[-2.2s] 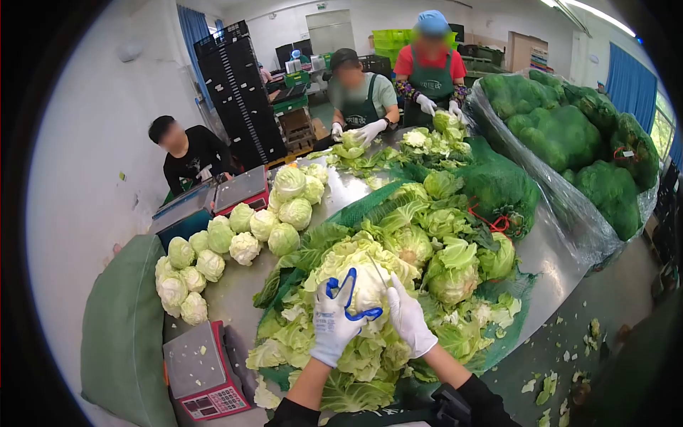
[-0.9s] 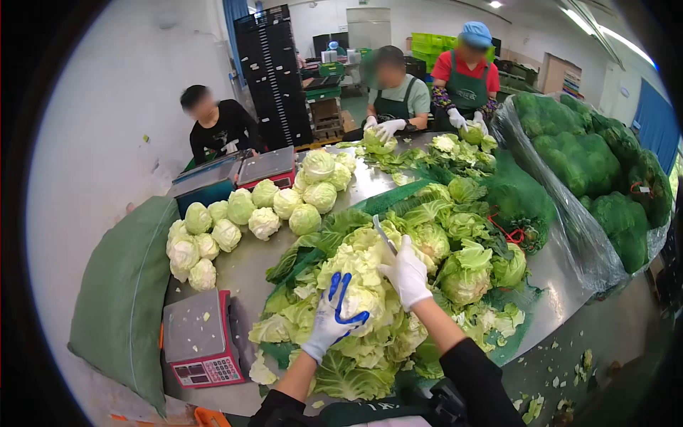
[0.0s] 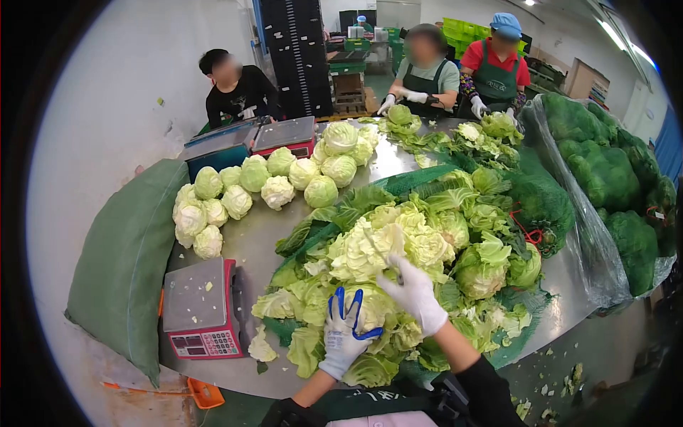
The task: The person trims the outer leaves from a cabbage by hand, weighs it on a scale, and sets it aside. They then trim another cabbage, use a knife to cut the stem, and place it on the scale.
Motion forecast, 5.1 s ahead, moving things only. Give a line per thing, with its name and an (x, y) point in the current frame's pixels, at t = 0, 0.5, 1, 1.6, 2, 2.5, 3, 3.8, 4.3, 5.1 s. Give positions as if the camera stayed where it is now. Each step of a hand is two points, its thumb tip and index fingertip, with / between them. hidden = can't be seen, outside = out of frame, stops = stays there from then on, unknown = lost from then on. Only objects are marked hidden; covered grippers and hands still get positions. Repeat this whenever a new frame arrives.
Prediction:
pale green cabbage: (363, 310) (363, 309) (339, 319) (291, 311) (311, 316) (297, 320) (187, 293) (162, 295) (170, 288) (220, 169)
knife with curved blade: (379, 251) (378, 275) (382, 278) (390, 277) (331, 316) (441, 230) (359, 276) (371, 277) (368, 284) hidden
left hand: (382, 331)/(361, 292) (384, 328)/(365, 288) (345, 338)/(324, 298) (257, 318)/(287, 299) (280, 321)/(304, 303) (271, 326)/(303, 306) (192, 295)/(170, 278) (130, 269)/(116, 245) (177, 280)/(170, 266) (202, 169)/(218, 160)
right hand: (374, 284)/(393, 252) (382, 295)/(394, 293) (387, 295)/(399, 294) (386, 298)/(400, 291) (334, 326)/(337, 299) (420, 250)/(432, 242) (379, 286)/(384, 256) (389, 287)/(387, 259) (386, 290)/(387, 259) (384, 299)/(395, 271)

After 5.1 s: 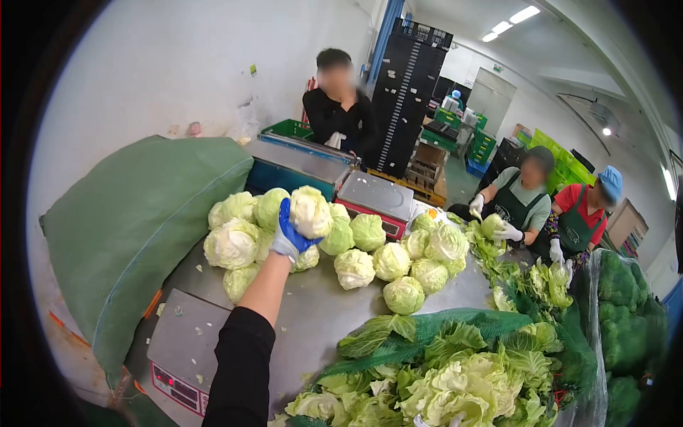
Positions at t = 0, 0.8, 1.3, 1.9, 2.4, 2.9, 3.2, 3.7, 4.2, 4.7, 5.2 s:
pale green cabbage: (514, 420) (514, 420) (514, 420) (514, 420) (514, 420) (508, 419) (508, 420) (537, 421) outside outside outside
left hand: (286, 199)/(309, 198) (382, 366)/(389, 345) outside/(513, 410) outside outside/(514, 409) outside/(489, 409) outside/(495, 410) outside/(537, 412) outside/(560, 423) outside/(522, 415) outside/(514, 420)
right hand: outside/(458, 413) outside/(464, 418) outside outside outside outside outside outside outside outside outside

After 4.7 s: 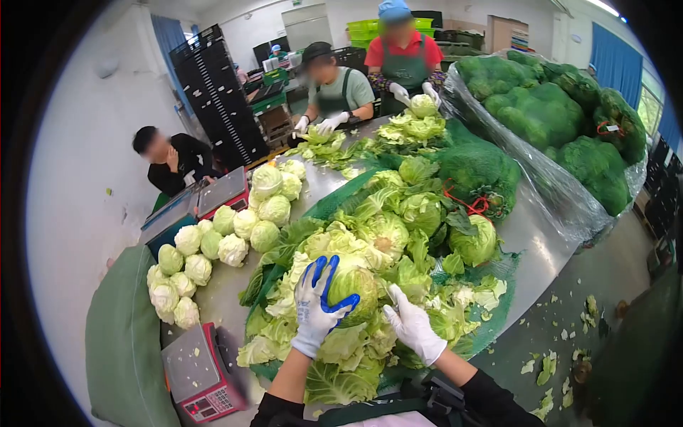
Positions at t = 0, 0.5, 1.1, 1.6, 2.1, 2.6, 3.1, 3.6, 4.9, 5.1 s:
pale green cabbage: (347, 292) (346, 288) (337, 278) (333, 277) (342, 277) (324, 277) (341, 262) (329, 264) (329, 274) (335, 286)
knife with curved blade: (388, 297) hidden hidden hidden hidden (361, 259) (363, 256) (366, 253) (339, 253) (352, 252)
round cabbage stem end: hidden hidden hidden hidden hidden hidden (377, 227) (380, 235) (380, 235) (415, 229)
left hand: (358, 300)/(336, 260) (363, 304)/(343, 268) (348, 279)/(323, 248) (337, 268)/(316, 244) (347, 272)/(327, 247) (322, 283)/(297, 247) (354, 255)/(331, 217) (323, 255)/(304, 226) (332, 269)/(313, 241) (341, 292)/(325, 265)
right hand: (385, 309)/(393, 288) (383, 324)/(393, 321) (375, 303)/(384, 297) (372, 294)/(372, 296) (369, 295)/(373, 300) (371, 285)/(368, 256) (391, 263)/(386, 252) (366, 270)/(376, 250) (351, 260)/(362, 251) (380, 244)/(386, 249)

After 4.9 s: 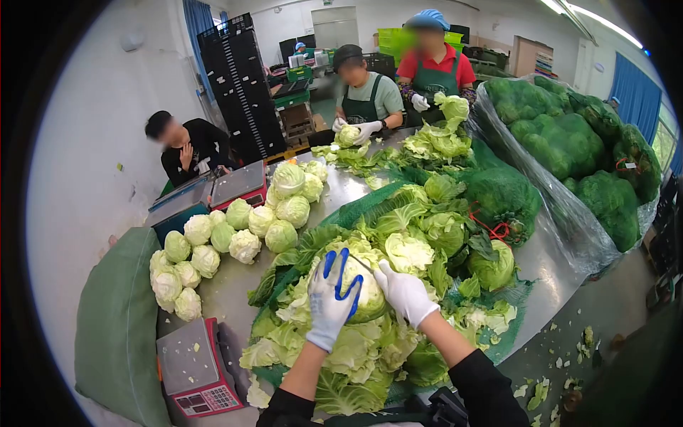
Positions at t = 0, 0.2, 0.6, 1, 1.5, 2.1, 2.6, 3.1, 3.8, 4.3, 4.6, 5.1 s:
pale green cabbage: (356, 288) (362, 302) (328, 295) (345, 300) (354, 296) (356, 296) (364, 306) (352, 312) (354, 312) (356, 321) (360, 322) (353, 323)
knife with curved blade: (365, 266) (379, 267) (406, 268) (383, 264) (366, 294) (384, 266) (396, 246) (414, 246) (362, 263) (360, 257) (354, 257) (359, 241)
round cabbage stem end: (409, 252) (439, 248) (451, 266) stops
left hand: (359, 283)/(344, 252) (366, 307)/(354, 279) (308, 291)/(293, 270) (337, 304)/(321, 278) (343, 291)/(336, 274) (347, 296)/(340, 277) (359, 312)/(348, 291) (342, 323)/(335, 300) (365, 312)/(351, 282) (358, 327)/(342, 299) (369, 332)/(353, 302) (357, 335)/(342, 308)
right hand: (377, 274)/(387, 266) (402, 260)/(407, 265) (383, 286)/(399, 275) (376, 289)/(382, 271) (378, 308)/(397, 277) (394, 288)/(409, 260) (397, 250)/(410, 259) (409, 259)/(420, 250) (364, 287)/(387, 277) (354, 282)/(364, 267) (352, 287)/(366, 262) (350, 274)/(361, 261)

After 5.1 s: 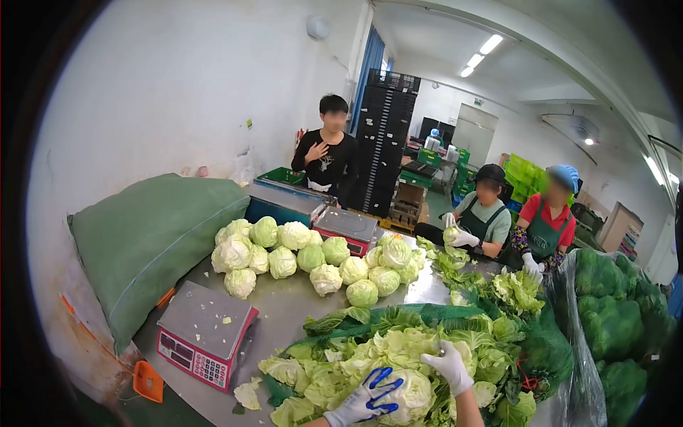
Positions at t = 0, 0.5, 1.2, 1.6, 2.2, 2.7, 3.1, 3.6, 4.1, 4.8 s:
pale green cabbage: (401, 396) (401, 384) (423, 374) (424, 369) (427, 382) (408, 381) (412, 363) (419, 361) stops
knife with curved blade: (440, 339) (426, 394) (455, 361) (438, 371) (457, 361) (473, 352) (440, 360) (432, 363) (468, 353) (438, 335)
left hand: (396, 407)/(402, 382) (389, 391)/(389, 365) (417, 382)/(426, 350) (418, 377)/(422, 347) (417, 397)/(437, 364) (397, 402)/(408, 374) (411, 387)/(411, 351) (416, 383)/(423, 345) (411, 382)/(417, 344) (412, 383)/(416, 344)
right hand: (420, 360)/(429, 354) (393, 404)/(434, 389) (443, 377)/(460, 361) (438, 382)/(459, 372) (439, 368)/(474, 360) (446, 362)/(477, 350) (432, 374)/(449, 361) (428, 375)/(453, 368) (462, 367)/(467, 362) (442, 349)/(453, 339)

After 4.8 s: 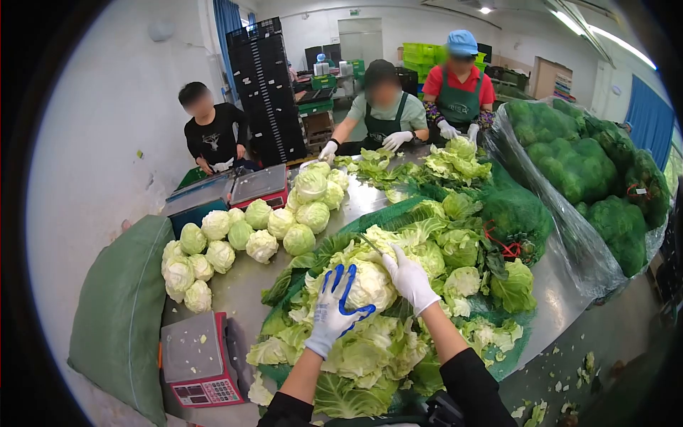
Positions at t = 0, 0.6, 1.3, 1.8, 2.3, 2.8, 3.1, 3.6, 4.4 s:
pale green cabbage: (365, 287) (364, 286) (333, 311) (334, 315) (325, 326) (300, 339) (278, 336) (332, 318) (381, 284)
knife with curved blade: (375, 247) hidden hidden (365, 273) (337, 293) (363, 277) (375, 271) (381, 290) (394, 293)
left hand: (371, 308)/(351, 268) (381, 279)/(370, 262) (333, 312)/(321, 289) (330, 320)/(320, 297) (347, 335)/(323, 301) (284, 344)/(280, 321) (254, 347)/(274, 327) (336, 362)/(293, 317) (386, 298)/(366, 253)
right hand: (384, 259)/(395, 242) (376, 260)/(393, 257) (348, 314)/(368, 277) (361, 296)/(368, 297) (346, 300)/(357, 297) (358, 285)/(369, 285) (373, 290)/(384, 289) (352, 334)/(361, 306) (423, 306)/(429, 288)

